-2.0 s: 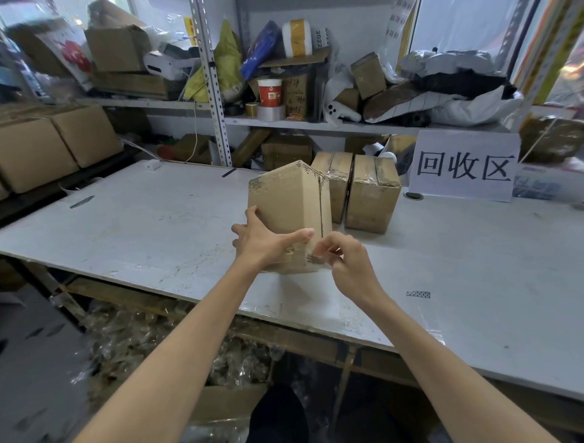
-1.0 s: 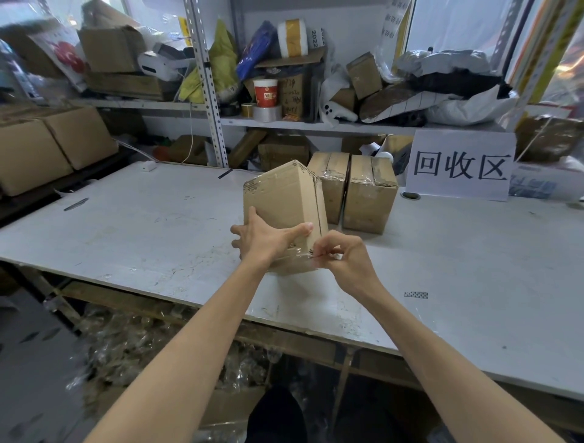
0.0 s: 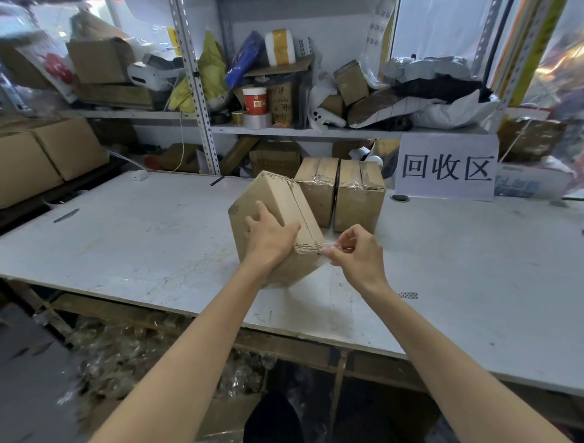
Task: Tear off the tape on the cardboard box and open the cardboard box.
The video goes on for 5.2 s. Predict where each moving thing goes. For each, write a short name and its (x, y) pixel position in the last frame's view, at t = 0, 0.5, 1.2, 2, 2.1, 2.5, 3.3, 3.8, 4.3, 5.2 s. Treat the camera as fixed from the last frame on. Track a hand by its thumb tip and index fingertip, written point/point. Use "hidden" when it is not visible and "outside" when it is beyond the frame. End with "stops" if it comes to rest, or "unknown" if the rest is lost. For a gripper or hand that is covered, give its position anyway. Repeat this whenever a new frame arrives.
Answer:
small brown cardboard box: (277, 227) (285, 242) (284, 250) (303, 224) (298, 230) (290, 244) (288, 236) (289, 231) (287, 231) (283, 230)
clear packing tape strip: (326, 250) (335, 251) (354, 260) (350, 283) stops
clear packing tape strip: hidden hidden hidden hidden hidden (298, 215) (321, 227) (321, 237) (307, 227) (311, 236)
left hand: (294, 218)/(254, 198) (302, 243)/(272, 224) (313, 243)/(266, 209) (278, 247)/(270, 221) (279, 245)/(261, 212) (279, 235)/(246, 200) (309, 247)/(278, 173) (305, 251)/(288, 173) (286, 255)/(275, 180) (295, 247)/(278, 174)
right hand: (320, 249)/(337, 243) (340, 254)/(349, 238) (360, 256)/(362, 259) (315, 255)/(338, 227) (316, 262)/(335, 224) (306, 239)/(328, 196) (315, 237)/(309, 207) (308, 249)/(307, 221) (307, 235)/(311, 214) (298, 234)/(288, 220)

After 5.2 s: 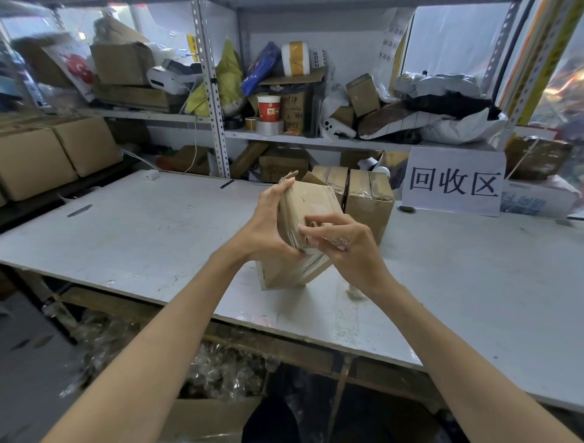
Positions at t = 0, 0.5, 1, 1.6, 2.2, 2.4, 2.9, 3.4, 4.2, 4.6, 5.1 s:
small brown cardboard box: (297, 235) (300, 234) (307, 234) (307, 235) (306, 236) (306, 235) (289, 241) (296, 243) (310, 235) stops
clear packing tape strip: (324, 241) (319, 240) (330, 244) (330, 244) (340, 240) (342, 243) (334, 235) (343, 245) (355, 254) (353, 257) (347, 243)
left hand: (308, 252)/(294, 181) (313, 254)/(305, 181) (323, 253)/(315, 182) (317, 252)/(308, 183) (314, 247)/(302, 180) (318, 245)/(304, 179) (338, 242)/(307, 176) (341, 250)/(318, 176) (336, 258)/(320, 191) (334, 263)/(324, 193) (326, 251)/(299, 186)
right hand: (312, 239)/(303, 225) (318, 236)/(314, 237) (329, 247)/(333, 239) (332, 247)/(335, 237) (338, 251)/(338, 216) (354, 242)/(350, 239) (322, 230)/(332, 222) (340, 240)/(345, 236) (376, 209)/(379, 219) (367, 240)/(365, 238) (377, 236)/(371, 241)

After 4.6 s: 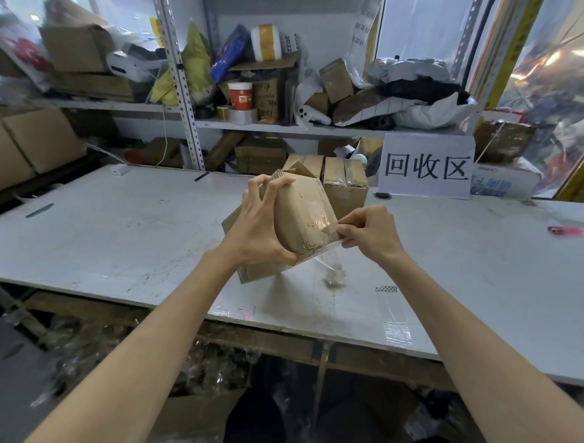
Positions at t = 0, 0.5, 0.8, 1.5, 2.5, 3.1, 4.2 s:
small brown cardboard box: (281, 226) (276, 226) (274, 225) (263, 225) (265, 225) (265, 224) (265, 239)
clear packing tape strip: (327, 245) (320, 231) (317, 228) (301, 231) (316, 241) (323, 231) (292, 240)
left hand: (306, 253)/(293, 181) (297, 240)/(267, 175) (294, 238)/(263, 174) (291, 224)/(262, 167) (305, 249)/(280, 168) (306, 239)/(264, 168) (287, 206)/(222, 182)
right hand: (339, 227)/(338, 225) (349, 223)/(343, 228) (344, 216)/(336, 211) (305, 212)/(306, 210) (302, 212)/(313, 209) (332, 226)/(329, 220) (278, 256)/(291, 230)

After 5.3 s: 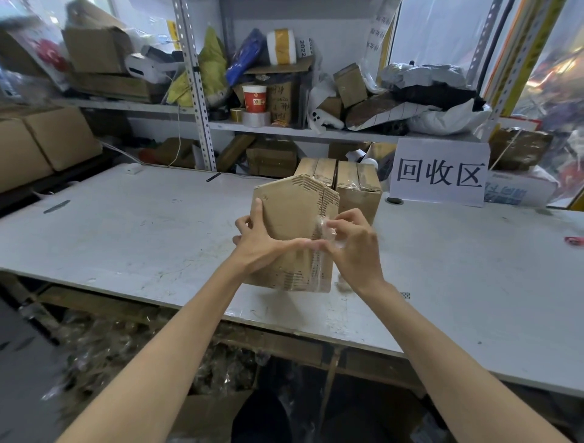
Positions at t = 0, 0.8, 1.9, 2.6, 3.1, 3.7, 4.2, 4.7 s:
small brown cardboard box: (292, 234) (295, 231) (290, 226) (290, 227) (282, 226) (287, 227) (283, 226) (284, 221)
clear packing tape strip: (322, 237) (323, 242) (323, 268) (315, 266) (320, 259) (319, 265) stops
left hand: (309, 239)/(257, 197) (310, 242)/(265, 200) (305, 230)/(257, 205) (305, 235)/(256, 206) (307, 231)/(252, 209) (310, 231)/(256, 210) (310, 227)/(254, 215) (323, 228)/(258, 208)
right hand: (312, 238)/(322, 226) (319, 244)/(323, 231) (334, 261)/(323, 267) (320, 261)/(319, 262) (301, 260)/(309, 243) (312, 272)/(319, 270) (303, 266)/(306, 256) (321, 261)/(319, 262)

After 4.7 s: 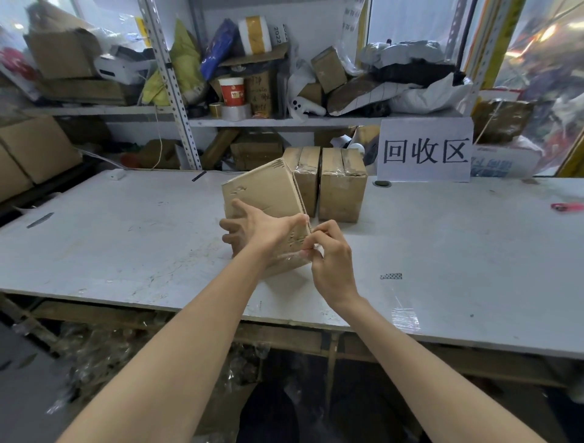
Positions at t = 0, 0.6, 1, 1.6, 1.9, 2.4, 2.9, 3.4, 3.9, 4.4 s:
small brown cardboard box: (268, 213) (261, 218) (256, 220) (257, 217) (254, 213) (261, 211) (254, 207) (257, 210) (272, 221) (299, 214)
clear packing tape strip: (305, 254) (294, 239) (301, 252) (304, 258) (292, 260) (301, 254) (298, 258) (339, 237) (334, 256) hidden
left hand: (308, 216)/(241, 203) (289, 214)/(231, 203) (282, 224)/(221, 204) (279, 242)/(222, 211) (282, 231)/(222, 212) (288, 228)/(241, 217) (293, 232)/(211, 201) (282, 237)/(213, 198) (299, 253)/(229, 202) (288, 226)/(267, 190)
right hand: (309, 249)/(307, 251) (296, 238)/(310, 244) (300, 256)/(320, 255) (298, 244)/(309, 242) (302, 247)/(309, 248) (308, 251)/(311, 244) (308, 260)/(306, 255) (350, 246)/(352, 238) (338, 256)/(336, 262) (288, 226)/(320, 208)

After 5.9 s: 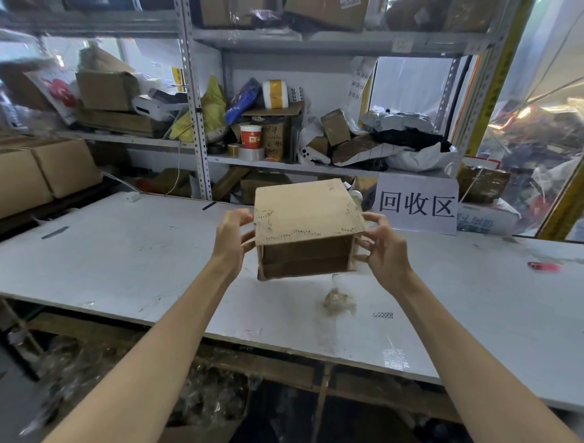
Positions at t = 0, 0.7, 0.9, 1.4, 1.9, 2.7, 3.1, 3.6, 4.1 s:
small brown cardboard box: (307, 229) (315, 213) (319, 214) (319, 221) (333, 220) (404, 229) (438, 228) (451, 238) (454, 243)
left hand: (246, 212)/(253, 217) (264, 208)/(264, 201) (274, 228)/(269, 194) (304, 219)/(271, 206) (292, 218)/(289, 207) (355, 194)/(361, 203) (393, 192)/(394, 204) (413, 212)/(410, 209) (426, 247)/(410, 239)
right hand: (362, 231)/(356, 218) (376, 196)/(353, 207) (354, 208)/(362, 219) (353, 228)/(362, 233) (375, 226)/(369, 226) (458, 219)/(452, 220) (469, 242)/(473, 217) (502, 278)/(515, 278) (499, 269)/(549, 268)

